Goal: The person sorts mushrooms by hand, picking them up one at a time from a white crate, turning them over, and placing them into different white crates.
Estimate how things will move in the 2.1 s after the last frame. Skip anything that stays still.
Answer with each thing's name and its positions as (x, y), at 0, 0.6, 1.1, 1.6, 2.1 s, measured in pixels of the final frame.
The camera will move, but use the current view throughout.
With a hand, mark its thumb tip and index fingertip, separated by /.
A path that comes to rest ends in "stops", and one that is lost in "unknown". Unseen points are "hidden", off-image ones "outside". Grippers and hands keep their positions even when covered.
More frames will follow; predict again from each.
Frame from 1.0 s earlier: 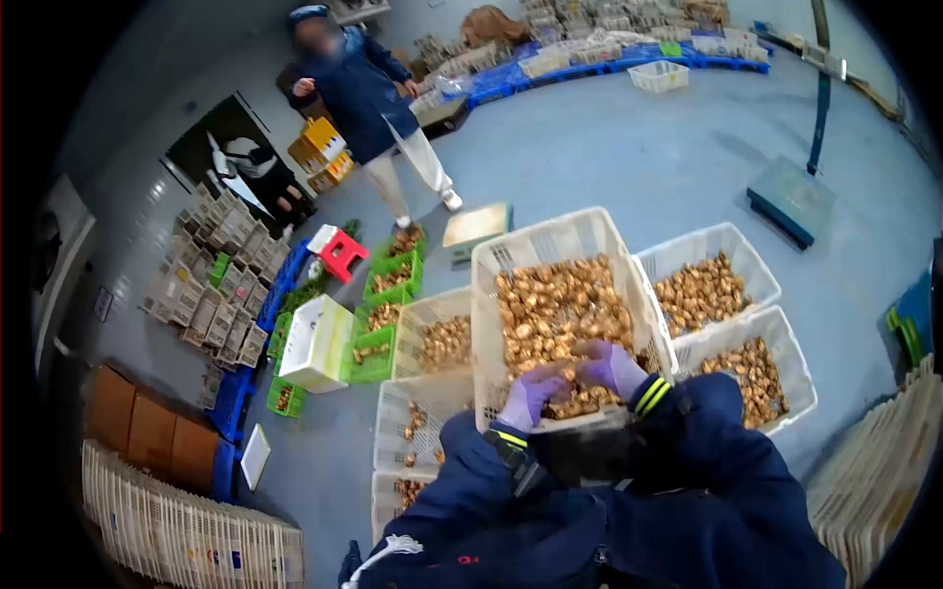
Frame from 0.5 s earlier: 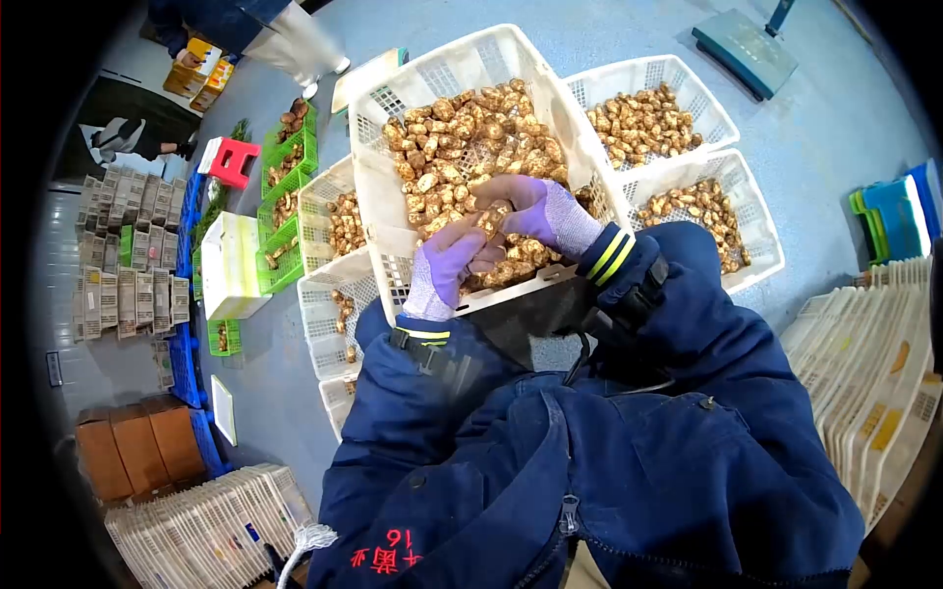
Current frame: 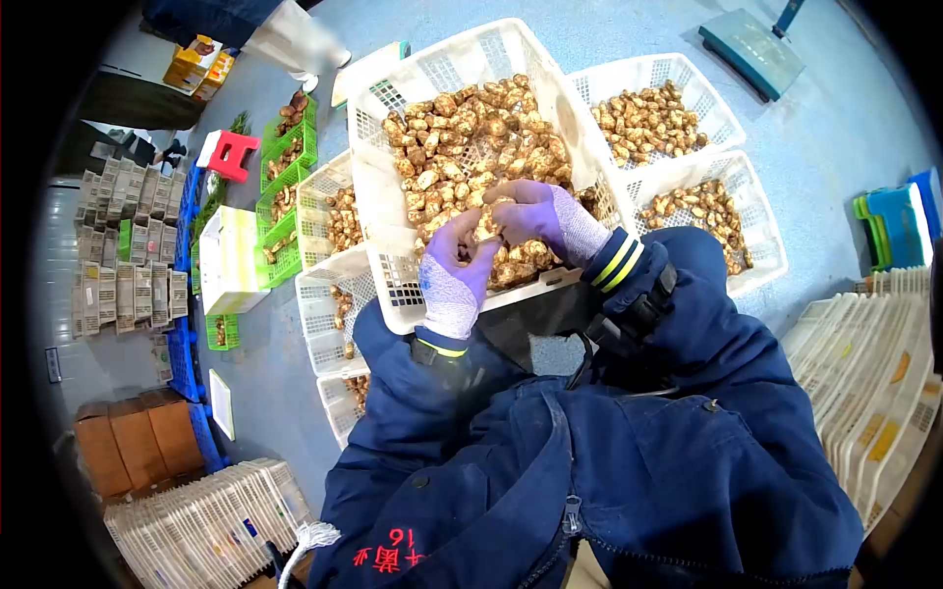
brown mushroom: (491, 219) (494, 202) (502, 197) hidden hidden
left hand: (486, 242)/(466, 211) (475, 231)/(492, 242) (482, 235)/(497, 251) (487, 240)/(498, 253) (492, 234)/(504, 256)
right hand: (496, 212)/(486, 203) (499, 218)/(485, 185) (510, 229)/(495, 204) (486, 228)/(475, 212) (491, 228)/(483, 221)

